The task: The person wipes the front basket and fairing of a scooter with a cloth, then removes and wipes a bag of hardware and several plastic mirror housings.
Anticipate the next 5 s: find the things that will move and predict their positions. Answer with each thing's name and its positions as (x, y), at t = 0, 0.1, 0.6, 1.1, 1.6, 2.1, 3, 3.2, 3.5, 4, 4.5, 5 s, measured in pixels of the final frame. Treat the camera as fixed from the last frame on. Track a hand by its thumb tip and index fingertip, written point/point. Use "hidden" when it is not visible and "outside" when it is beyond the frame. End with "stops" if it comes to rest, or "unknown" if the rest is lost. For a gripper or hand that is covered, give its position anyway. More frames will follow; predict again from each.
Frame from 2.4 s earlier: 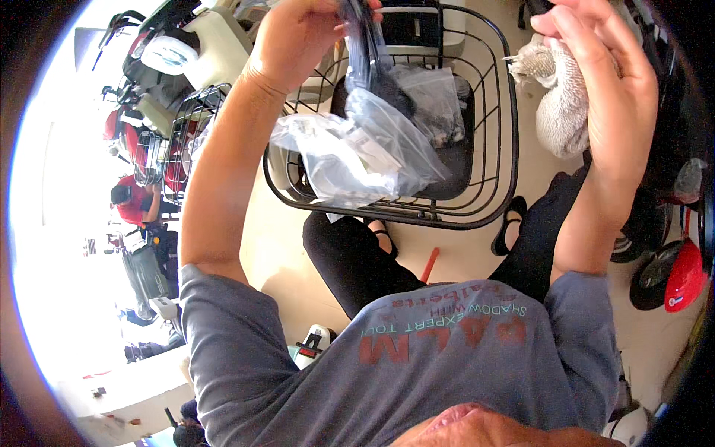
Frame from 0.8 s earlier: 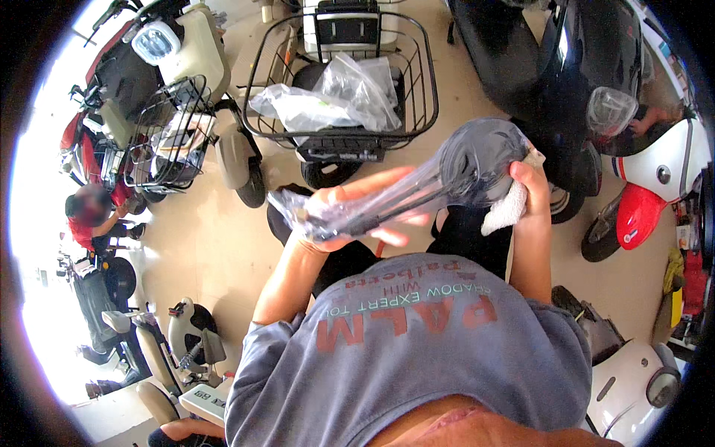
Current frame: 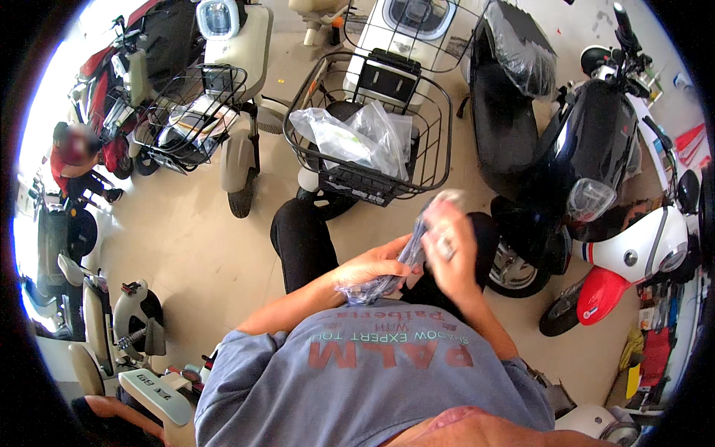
beige knit cloth: (444, 212) (425, 224) (443, 238) (467, 235) (481, 238) (479, 258) (489, 223) (422, 231) (495, 209) (486, 215) (450, 224) (470, 231)
round black mirrors in plastic wrap: (411, 255) (403, 262) (415, 256) (422, 255) (438, 241) (439, 252) (446, 239) (467, 200) (444, 234) (428, 250) (425, 251) (437, 248)
left hand: (411, 271)/(423, 240) (410, 271)/(421, 245) (410, 280)/(426, 261) (407, 286)/(428, 254) (401, 269)/(418, 225) (403, 284)/(408, 250) (421, 274)/(416, 255) (420, 274)/(417, 258) (413, 277)/(412, 258) (403, 275)/(398, 256) (401, 278)/(397, 258) (403, 284)/(404, 260)
right hand: (429, 236)/(437, 213) (418, 246)/(417, 228) (443, 215)/(442, 200) (481, 203)/(464, 197) (504, 219)/(482, 205) (483, 241)/(478, 228) (482, 227)/(496, 197) (428, 259)/(433, 227) (510, 204)/(501, 187) (439, 226)/(444, 207) (446, 215)/(442, 209) (480, 211)/(458, 205)

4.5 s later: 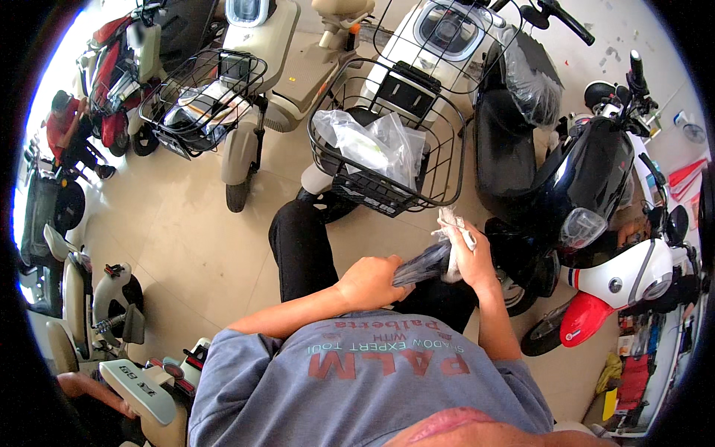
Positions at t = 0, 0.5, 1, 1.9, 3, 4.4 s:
beige knit cloth: (452, 240) (472, 248) (453, 250) (449, 249) (407, 271) (497, 205)
round black mirrors in plastic wrap: (427, 264) (440, 262) (451, 233) (486, 224) (377, 190) (372, 192)
left hand: (402, 289)/(399, 269) (406, 294)/(407, 271) (417, 277)/(413, 254) (426, 282)/(440, 226) (396, 208)/(401, 182) (334, 141)/(413, 150)
right hand: (450, 231)/(446, 225) (483, 230)/(462, 222) (494, 216)/(468, 198) (458, 249)/(460, 219) (379, 290)/(387, 254) (517, 232)/(497, 174)

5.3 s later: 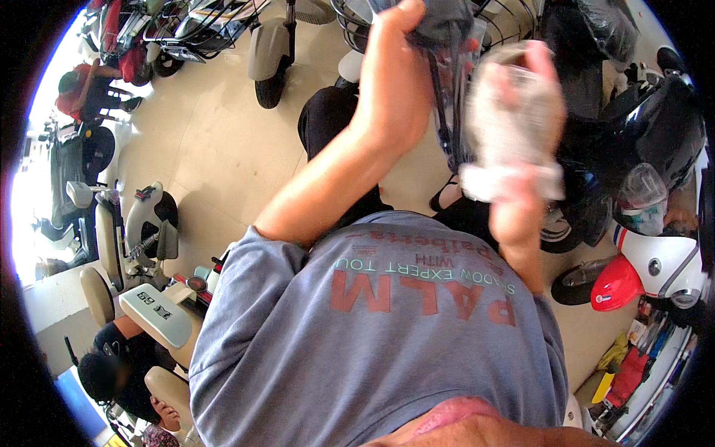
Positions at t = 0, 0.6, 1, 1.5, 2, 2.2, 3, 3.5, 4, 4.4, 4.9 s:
beige knit cloth: (509, 123) (521, 135) (513, 144) (505, 75) (505, 79) (557, 105) (445, 162) (420, 116) (416, 188) (466, 166) (454, 162)
round black mirrors in plastic wrap: (445, 56) (495, 79) (456, 62) (458, 107) (458, 143) (498, 107) (404, 48) (406, 7) outside outside (443, 47)
left hand: (397, 5)/(450, 12) (487, 89)/(489, 74) (465, 87)/(478, 73) (470, 167)/(480, 124) (477, 164)/(479, 115) (486, 161)/(486, 110) (362, 12)/(436, 19) (363, 21)/(432, 23) outside outside (409, 21)/(428, 26)
right hand: (496, 149)/(525, 60) (498, 122)/(505, 105) (531, 131)/(542, 97) (436, 144)/(449, 79) (467, 119)/(470, 62) (563, 81)/(545, 45) (448, 179)/(446, 125) (393, 182)/(379, 138) (428, 188)/(420, 167) (472, 151)/(459, 141) (452, 146)/(441, 139)

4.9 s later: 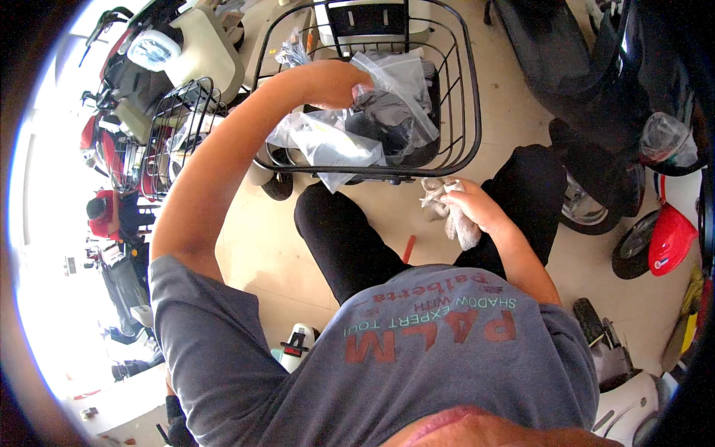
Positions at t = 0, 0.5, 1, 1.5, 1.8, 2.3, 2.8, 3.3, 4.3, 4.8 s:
beige knit cloth: (452, 212) (448, 218) (448, 219) (448, 219) (444, 218) (448, 206) (460, 203) (456, 219) (381, 214) (376, 218)
black pedals in plastic wrap: hidden (415, 78) (409, 76) (404, 77) (398, 53) (285, 8) (270, 207) (370, 227) (395, 236) (405, 240)
left hand: (344, 97)/(366, 86) (403, 62)/(415, 43) (392, 74)/(397, 50) (381, 83)/(395, 52) (381, 63)/(386, 38) outside (226, 221)/(248, 198) (330, 222)/(363, 209) (383, 206)/(403, 197) (383, 209)/(400, 200)
right hand: (444, 197)/(433, 193) (433, 198)/(425, 197) (432, 202)/(426, 200) (431, 199)/(425, 196) (431, 198)/(424, 197) (443, 187)/(440, 189) (465, 173)/(461, 176) (462, 195)/(453, 194) (398, 245)/(386, 221) (394, 237)/(379, 216)

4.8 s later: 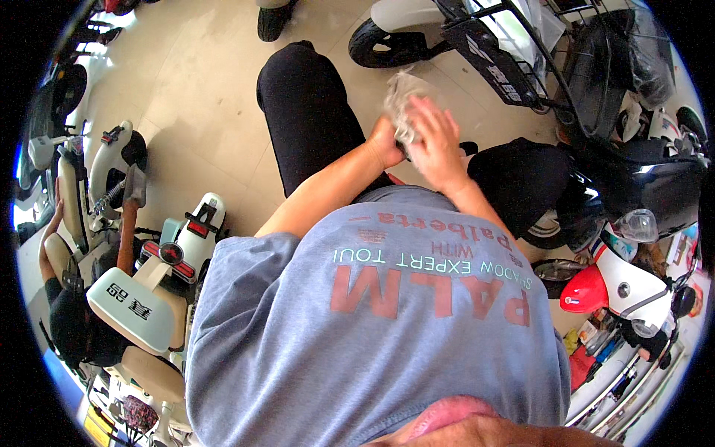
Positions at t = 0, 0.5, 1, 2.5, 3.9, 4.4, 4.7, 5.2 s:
beige knit cloth: (404, 106) (456, 103) (425, 104) (445, 99) (415, 80) (459, 103) (418, 87) (450, 114)
black pedals in plastic wrap: (402, 145) (434, 142) (427, 133) (417, 132) (405, 135) (426, 141) (405, 149) (419, 128)
left hand: (404, 102)/(427, 106) (433, 116)/(451, 135) (428, 157)/(432, 122) (417, 104)/(428, 118) (398, 98)/(424, 113) (428, 133)/(448, 133) (429, 143)/(437, 131) (414, 121)/(434, 122)
right hand: (412, 136)/(410, 106) (471, 86)/(454, 88) (429, 103)/(433, 96) (443, 83)/(434, 81) (406, 103)/(411, 82) (467, 87)/(451, 88) (432, 105)/(432, 99) (459, 90)/(439, 91)

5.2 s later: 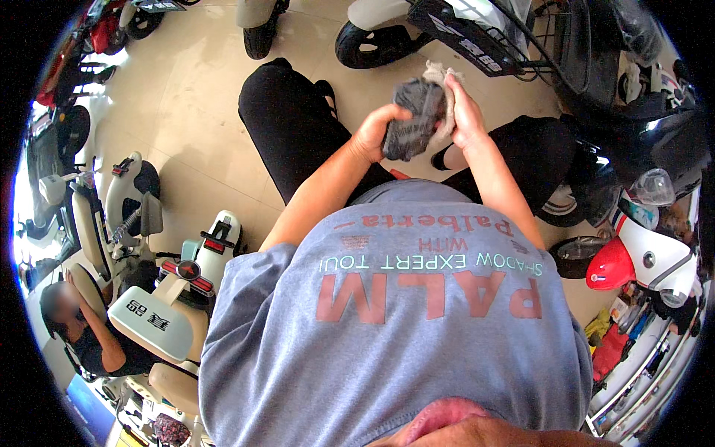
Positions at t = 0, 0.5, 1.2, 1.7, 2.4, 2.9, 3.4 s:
beige knit cloth: (444, 101) (409, 102) (392, 120) (372, 113) (395, 111) (388, 120) (405, 96)
black pedals in plastic wrap: (412, 118) (391, 116) (377, 108) (375, 108) (373, 109) (373, 101) (379, 93)
left hand: (406, 112)/(427, 111) (380, 88)/(404, 90) (366, 88)/(386, 91) (357, 90)/(384, 90) (361, 89)/(380, 90) (360, 86)/(377, 88) (365, 79)/(388, 72)
right hand: (447, 75)/(430, 80) (414, 128)/(414, 106) (409, 135)/(397, 115) (390, 141)/(376, 130) (406, 141)/(395, 134) (397, 129)/(386, 112) (411, 107)/(412, 88)

